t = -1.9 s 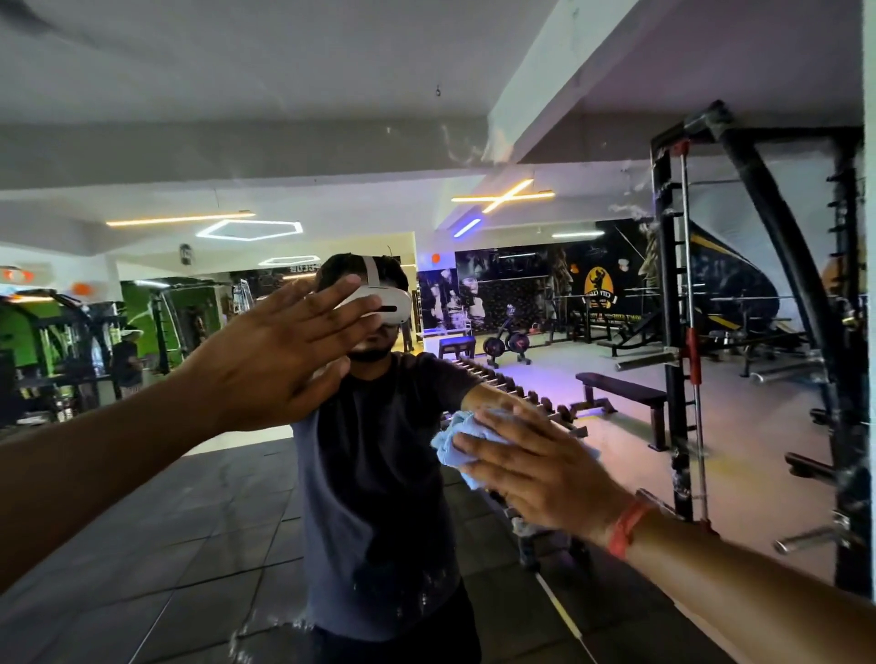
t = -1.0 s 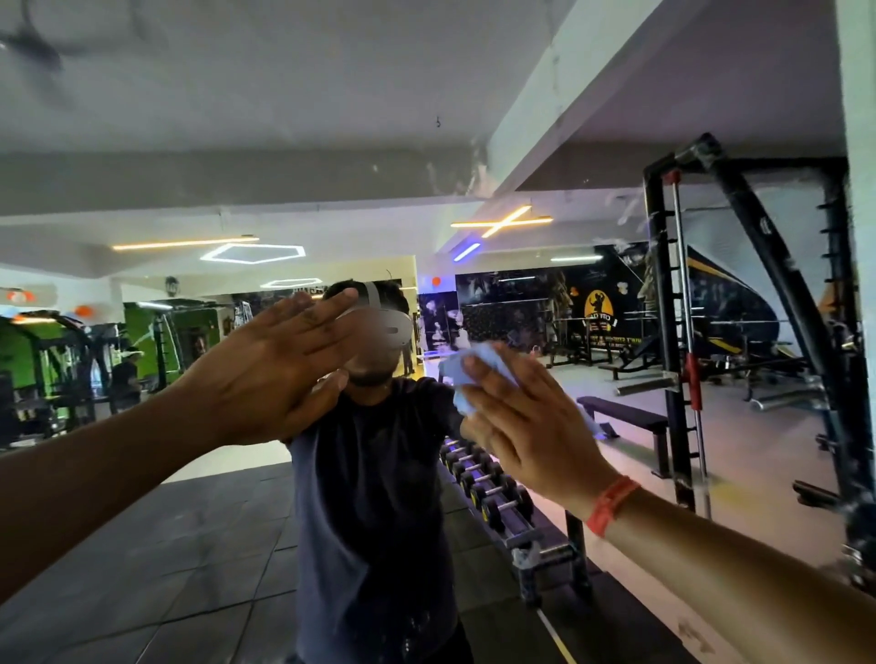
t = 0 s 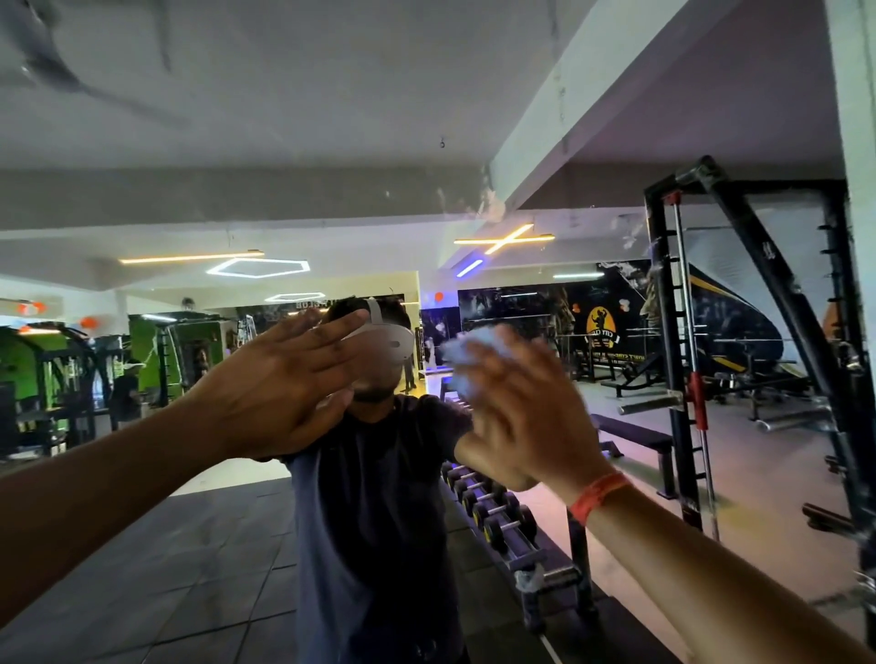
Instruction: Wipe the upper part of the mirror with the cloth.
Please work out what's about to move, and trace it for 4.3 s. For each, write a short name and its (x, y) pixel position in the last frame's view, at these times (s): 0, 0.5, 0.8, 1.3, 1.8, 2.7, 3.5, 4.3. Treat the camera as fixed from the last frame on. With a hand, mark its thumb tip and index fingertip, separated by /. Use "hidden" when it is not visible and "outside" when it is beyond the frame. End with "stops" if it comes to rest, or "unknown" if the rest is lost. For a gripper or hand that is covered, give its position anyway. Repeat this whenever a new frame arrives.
light blue cleaning cloth: (490, 364) (484, 369) (496, 339) (463, 359) (461, 352) (406, 439) (411, 248) (471, 159)
left hand: (346, 390)/(378, 341) (351, 390)/(381, 342) (349, 389)/(380, 342) (346, 389)/(382, 342) (328, 384)/(352, 331) (268, 359)/(275, 297) (287, 271)/(294, 208) (273, 174)/(276, 109)
right hand: (484, 388)/(463, 357) (465, 390)/(454, 357) (481, 358)/(471, 323) (467, 384)/(439, 355) (445, 377)/(421, 346) (409, 463)/(368, 443) (401, 264)/(381, 221) (453, 135)/(458, 93)

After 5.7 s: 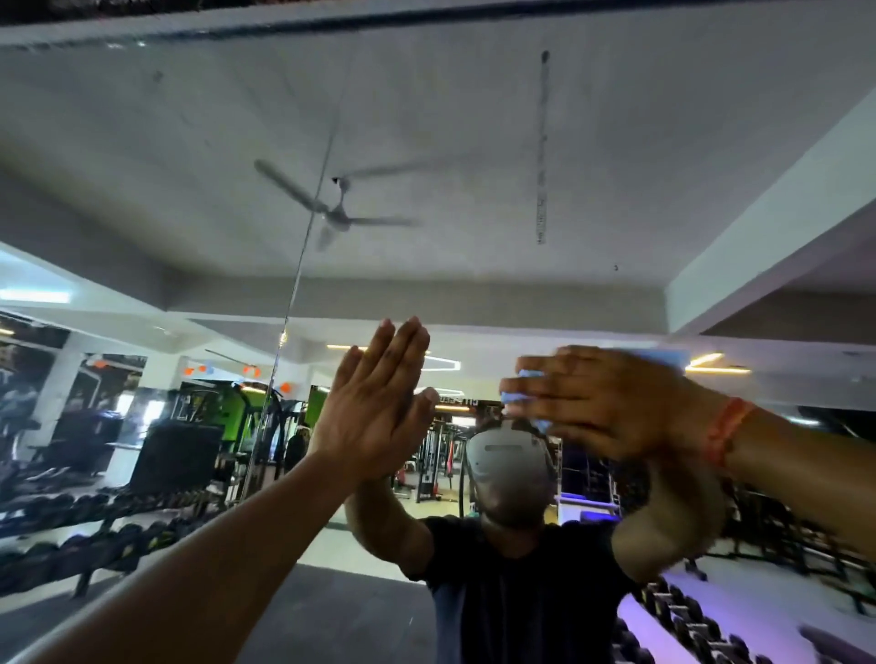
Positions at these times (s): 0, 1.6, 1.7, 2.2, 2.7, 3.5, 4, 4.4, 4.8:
light blue cleaning cloth: (595, 378) outside outside outside outside outside outside outside outside
left hand: (428, 387)/(418, 328) outside/(873, 335) outside outside outside outside outside outside outside
right hand: (543, 421)/(506, 397) outside/(793, 393) outside outside outside outside outside outside outside

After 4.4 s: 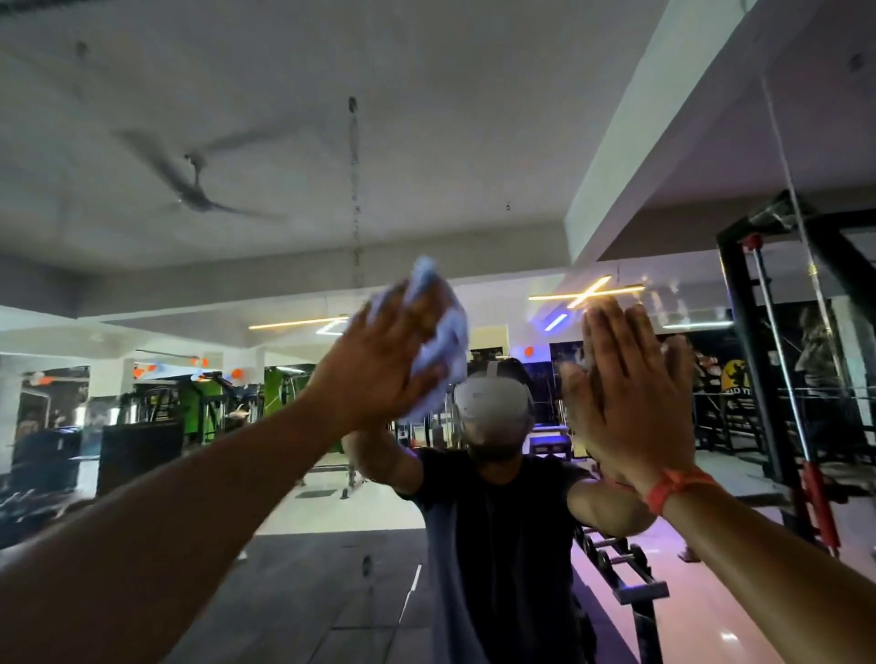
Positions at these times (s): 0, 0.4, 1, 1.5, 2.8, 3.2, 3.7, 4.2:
light blue cleaning cloth: (422, 340) (447, 339) (464, 340) (415, 418) (387, 389) (391, 398) (438, 423) (499, 396)
left hand: (443, 359)/(441, 299) (463, 362)/(467, 301) (484, 374)/(478, 309) (436, 451)/(439, 377) (409, 412)/(398, 344) (408, 424)/(409, 359) (451, 463)/(459, 397) (506, 430)/(522, 370)

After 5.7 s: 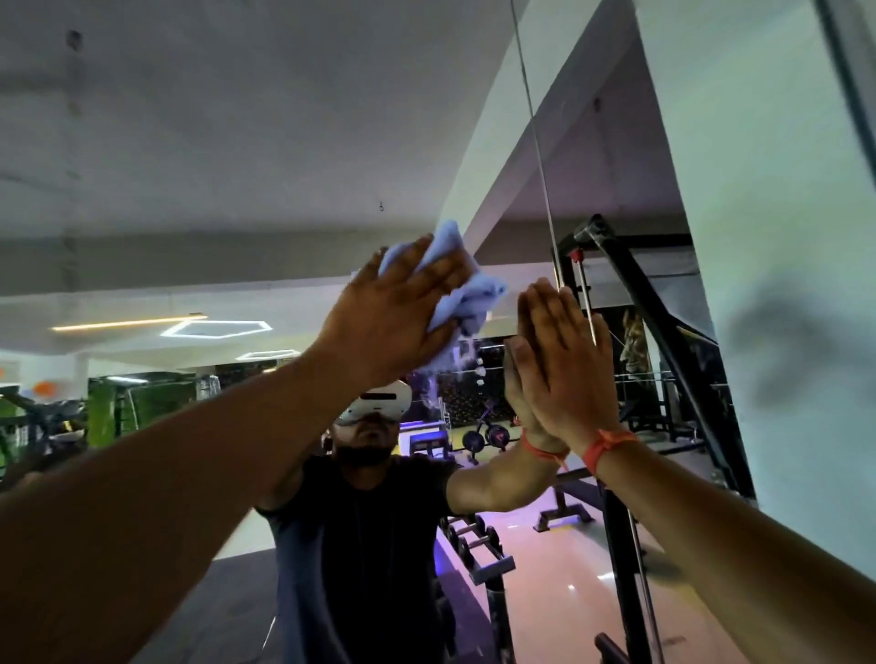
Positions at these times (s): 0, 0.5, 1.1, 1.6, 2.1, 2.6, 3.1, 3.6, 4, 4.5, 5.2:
light blue cleaning cloth: (441, 294) (434, 266) (509, 360) (494, 364) (492, 352) (519, 361) (514, 385) (477, 368) (492, 409) (509, 378) (448, 317)
left hand: (451, 317)/(459, 262) (459, 283)/(441, 226) (523, 384)/(519, 320) (504, 392)/(519, 333) (495, 385)/(518, 333) (535, 387)/(539, 330) (519, 412)/(534, 360) (474, 392)/(490, 338) (487, 446)/(506, 390) (532, 411)/(518, 343) (300, 418)/(243, 348)
right hand: (524, 335)/(534, 289) (557, 339)/(565, 292) (560, 341)/(568, 295) (559, 339)/(565, 295) (559, 339)/(565, 295) (553, 354)/(568, 297) (567, 341)/(567, 297) (566, 344)/(569, 295) (567, 344)/(568, 297) (593, 323)/(577, 310) (379, 322)/(435, 265)

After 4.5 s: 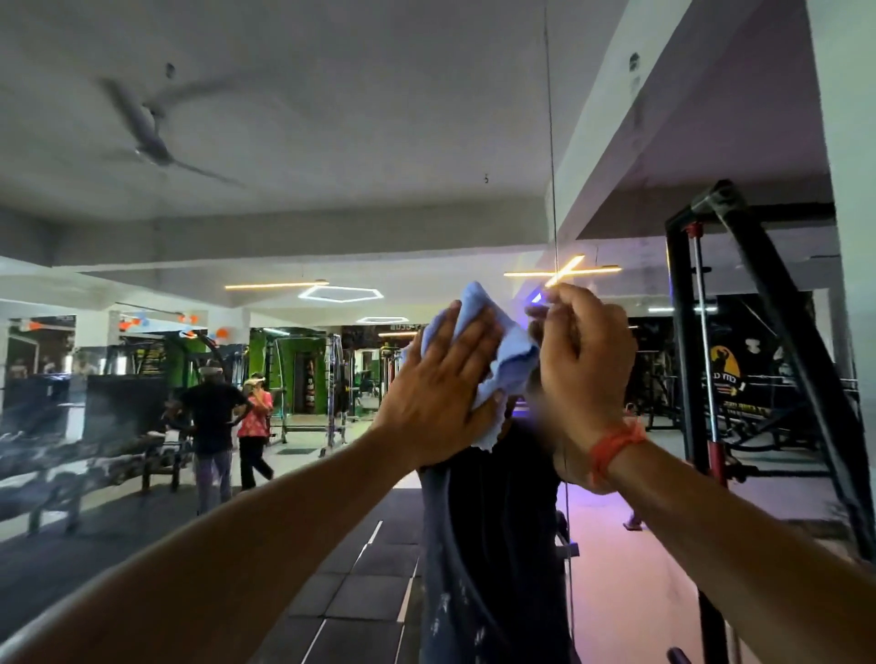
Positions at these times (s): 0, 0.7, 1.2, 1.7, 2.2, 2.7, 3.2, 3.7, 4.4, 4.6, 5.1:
light blue cleaning cloth: (479, 356) (429, 295) (465, 315) (499, 373) (477, 347) (493, 402) (588, 399) (672, 283) (752, 354) outside outside
left hand: (498, 390)/(493, 324) (286, 369)/(256, 310) (259, 406)/(227, 356) (297, 440)/(266, 385) (325, 423)/(288, 369) (356, 426)/(328, 368) (484, 369)/(487, 312) (556, 272)/(559, 221) (629, 282)/(654, 237) (680, 308)/(712, 270) (824, 317)/(835, 288)
right hand: (561, 309)/(550, 294) (364, 296)/(422, 246) (430, 325)/(435, 271) (470, 391)/(448, 342) (434, 369)/(421, 318) (456, 452)/(425, 400) (536, 433)/(529, 372) (649, 308)/(629, 254) (734, 395)/(718, 341) outside outside

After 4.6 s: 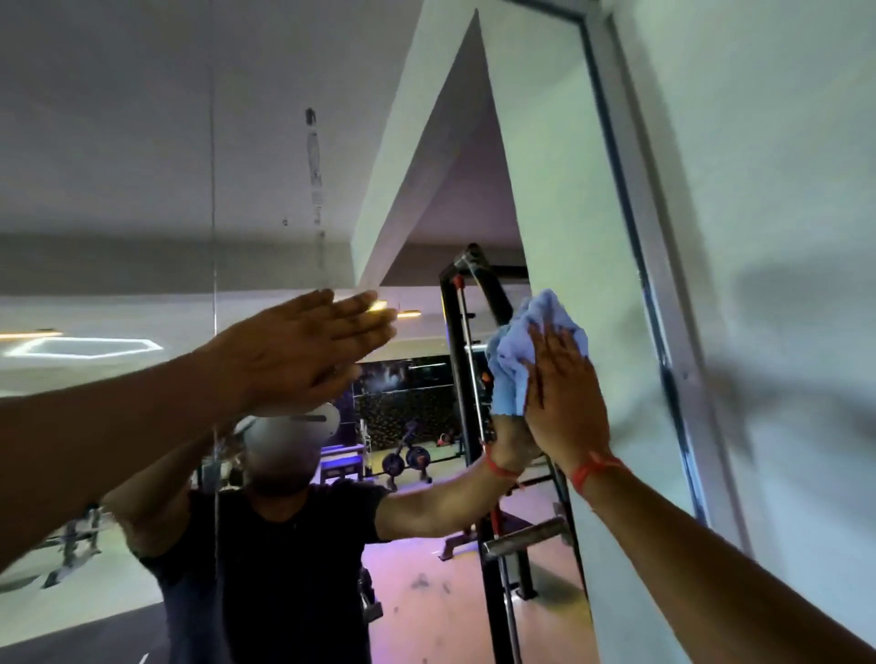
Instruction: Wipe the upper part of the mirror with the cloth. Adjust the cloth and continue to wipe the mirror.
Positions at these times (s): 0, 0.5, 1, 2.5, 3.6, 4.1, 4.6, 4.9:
light blue cleaning cloth: (537, 353) (590, 376) (596, 370) outside outside outside outside outside
left hand: (355, 364)/(386, 323) (471, 366)/(486, 338) (520, 360)/(532, 330) outside outside outside outside outside
right hand: (523, 360)/(540, 320) (569, 351)/(592, 322) (562, 381)/(579, 337) outside outside outside outside outside

